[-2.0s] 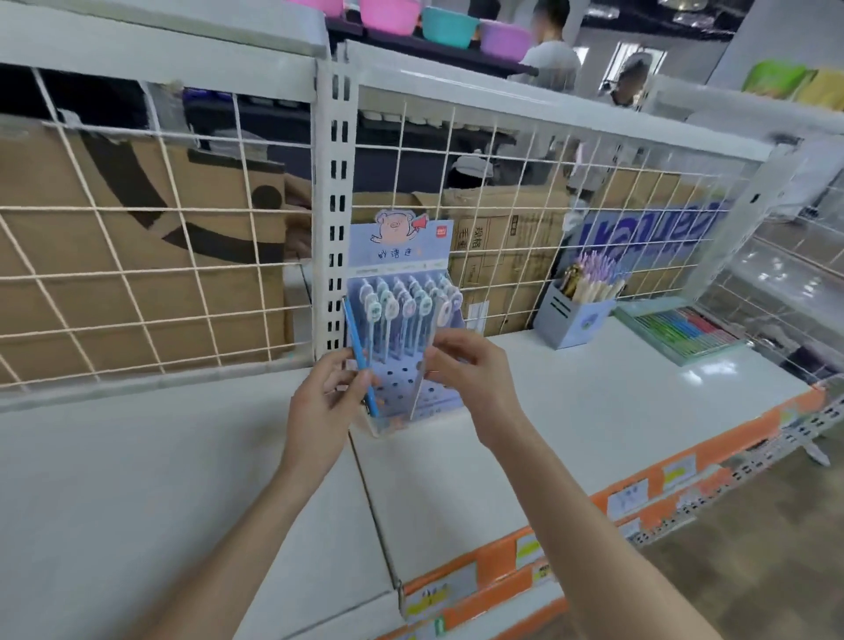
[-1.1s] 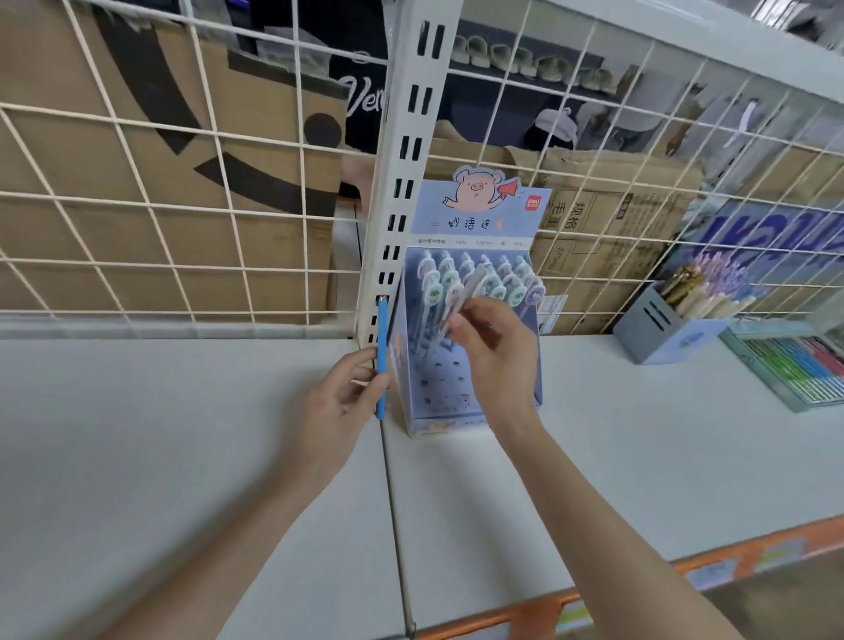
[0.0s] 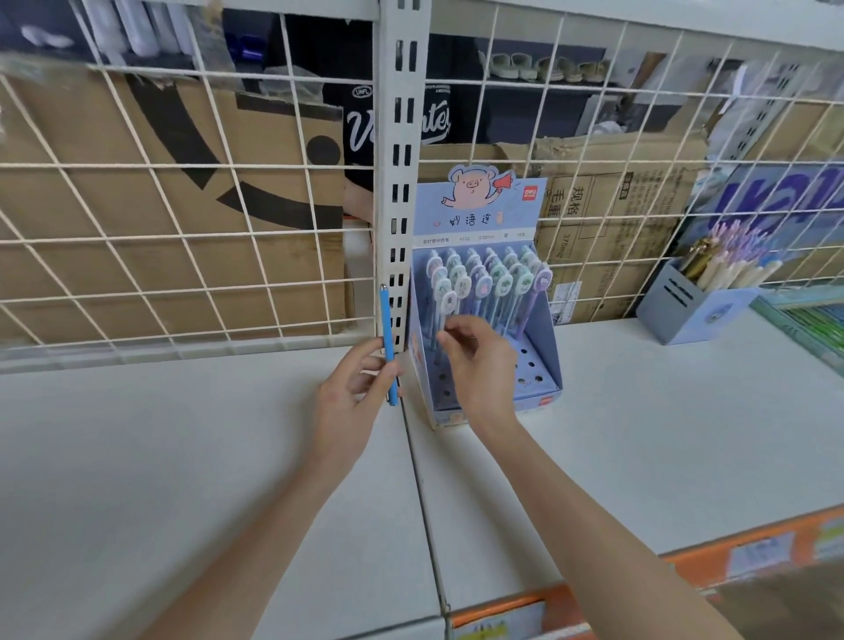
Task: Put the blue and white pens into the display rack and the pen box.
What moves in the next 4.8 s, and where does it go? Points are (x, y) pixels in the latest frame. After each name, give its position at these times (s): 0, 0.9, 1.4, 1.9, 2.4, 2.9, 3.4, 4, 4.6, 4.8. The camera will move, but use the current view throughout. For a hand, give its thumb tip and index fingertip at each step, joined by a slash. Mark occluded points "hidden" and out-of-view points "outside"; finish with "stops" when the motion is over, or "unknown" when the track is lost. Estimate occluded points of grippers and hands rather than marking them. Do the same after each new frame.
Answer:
blue pen: (389, 344) (520, 331) (763, 401) outside outside outside outside outside outside outside
left hand: (402, 362)/(392, 340) (478, 367)/(496, 333) (708, 397)/(737, 376) outside outside outside outside outside/(841, 296) (842, 308)/outside (836, 304)/outside
right hand: (443, 333)/(443, 325) (560, 304)/(542, 294) (776, 402)/(792, 403) outside outside outside outside outside stops

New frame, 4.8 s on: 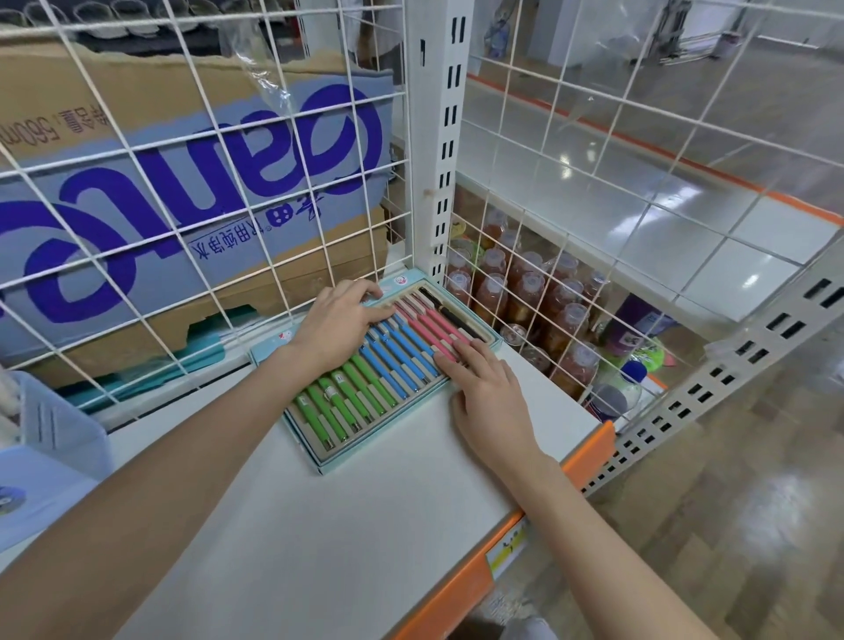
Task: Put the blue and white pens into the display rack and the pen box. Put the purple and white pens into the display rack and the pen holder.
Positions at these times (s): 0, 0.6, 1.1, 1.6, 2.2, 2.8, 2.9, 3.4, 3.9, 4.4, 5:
left hand: (369, 314)/(400, 296) (373, 318)/(400, 292) (384, 319)/(398, 292) (292, 345)/(291, 305) outside unknown
right hand: (461, 390)/(438, 350) (459, 390)/(437, 356) (457, 402)/(440, 367) (453, 382)/(422, 342) outside unknown

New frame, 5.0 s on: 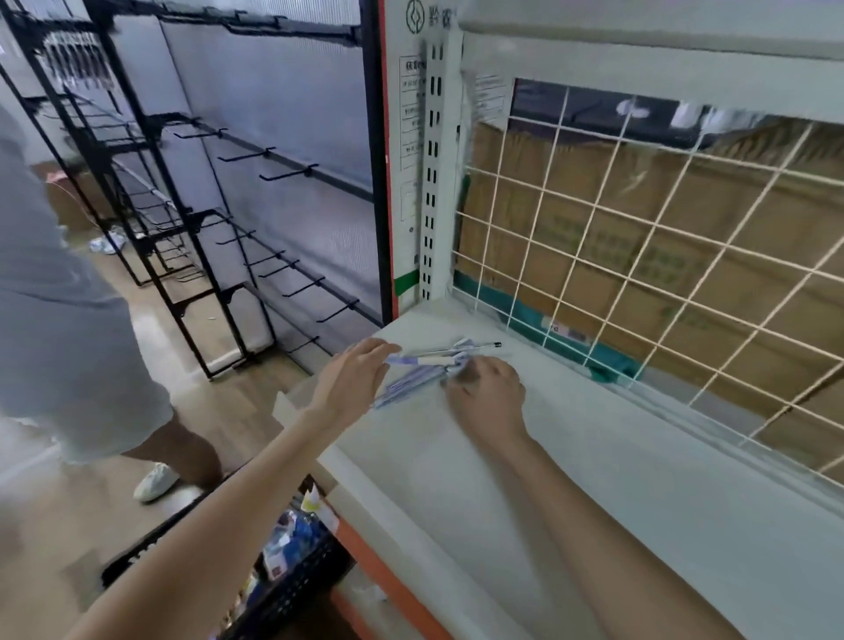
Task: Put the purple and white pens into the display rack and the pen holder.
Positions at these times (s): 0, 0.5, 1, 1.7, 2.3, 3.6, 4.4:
purple and cream pen: (422, 360) (419, 350) (424, 326) (582, 363) outside outside outside
white pen with oval top: (419, 383) (413, 386) (447, 390) (621, 447) outside hidden hidden
left hand: (379, 363)/(394, 349) (385, 355)/(392, 350) (392, 351)/(401, 343) (550, 399)/(562, 402) outside unknown
right hand: (448, 379)/(462, 368) (446, 377)/(464, 368) (493, 395)/(490, 380) (662, 407)/(662, 398) outside unknown

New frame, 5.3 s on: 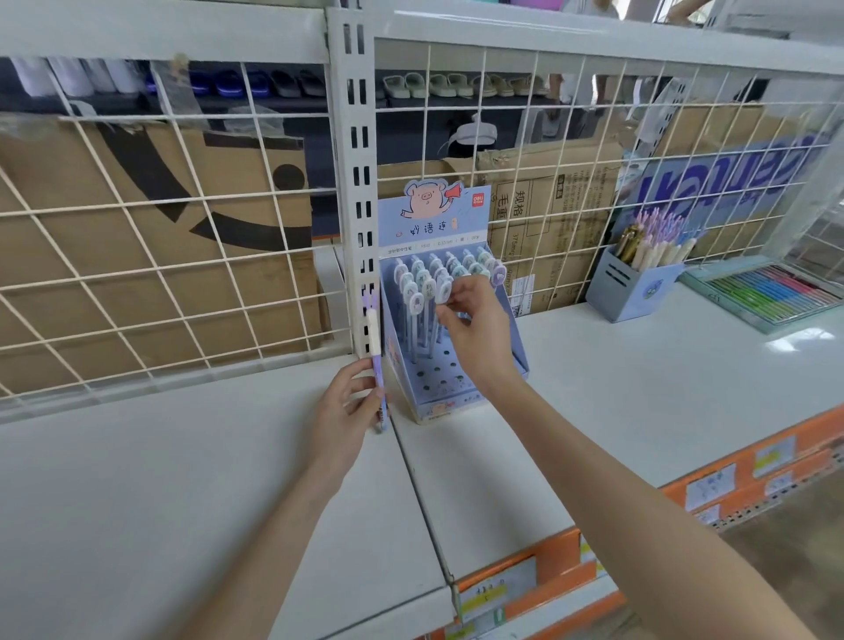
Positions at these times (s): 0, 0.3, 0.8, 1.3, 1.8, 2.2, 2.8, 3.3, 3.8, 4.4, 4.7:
purple and cream pen: (376, 359) (374, 361) (374, 357) (373, 360) (386, 351) (557, 332) (723, 239) (704, 226) (668, 237) (673, 244) (673, 246)
left hand: (382, 388)/(381, 361) (379, 387)/(377, 362) (381, 385)/(379, 360) (378, 387)/(378, 362) (390, 382)/(390, 353) (551, 364)/(560, 340) (651, 306)/(663, 283) (642, 292)/(650, 266) (639, 294)/(650, 265) (650, 294)/(644, 275) (630, 314)/(639, 276)
right hand: (440, 307)/(449, 293) (435, 315)/(446, 299) (437, 318)/(444, 303) (438, 317)/(443, 305) (443, 320)/(456, 296) (564, 310)/(565, 289) (734, 235)/(744, 222) (708, 214)/(713, 205) (674, 234)/(671, 223) (679, 230)/(671, 225) (681, 238)/(680, 235)

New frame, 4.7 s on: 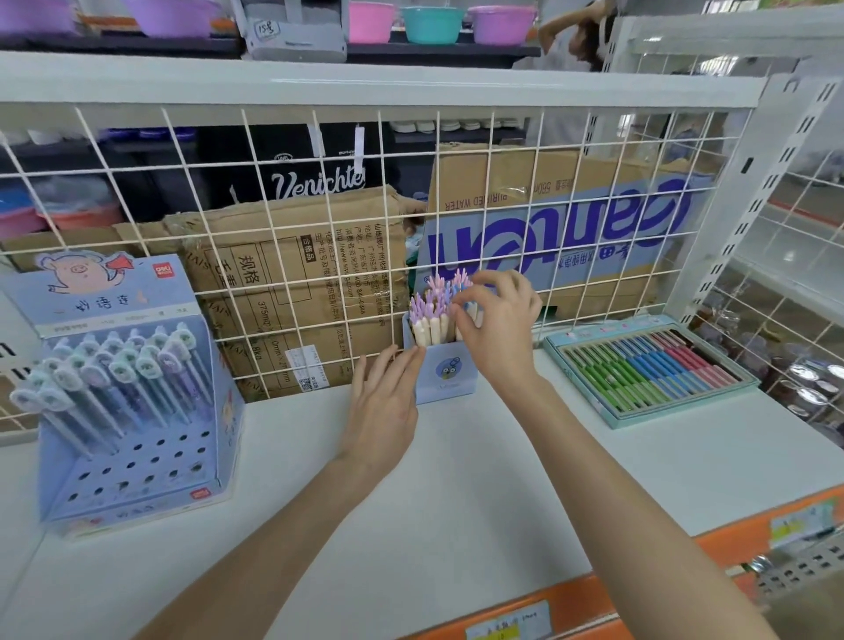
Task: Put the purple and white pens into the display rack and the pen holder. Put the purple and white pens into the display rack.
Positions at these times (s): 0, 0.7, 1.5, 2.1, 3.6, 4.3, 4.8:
left hand: (400, 402)/(417, 354) (154, 515)/(178, 465) unknown
right hand: (456, 310)/(457, 307) (215, 493)/(200, 431) unknown

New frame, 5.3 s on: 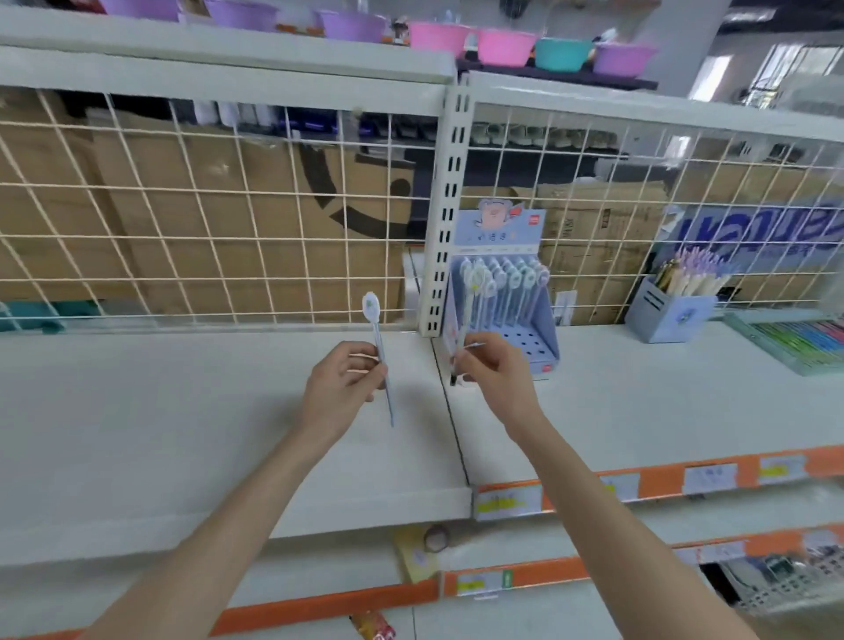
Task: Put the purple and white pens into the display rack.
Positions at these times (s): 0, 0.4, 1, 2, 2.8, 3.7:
white pen with pale blue oval top: (381, 356) (455, 330) (456, 331) (457, 324) (502, 332) (530, 292)
pale green pen with black tip: (464, 330) (537, 282) (519, 285) (508, 304) (538, 283) (538, 283)
left hand: (382, 368)/(379, 357) (458, 339)/(455, 331) (459, 339)/(459, 327) (460, 333)/(458, 321) (501, 345)/(502, 332) (499, 365)/(498, 359)
right hand: (459, 356)/(459, 352) (516, 311)/(518, 307) (503, 316)/(502, 312) (495, 333)/(498, 333) (510, 317)/(508, 304) (535, 279)/(531, 271)

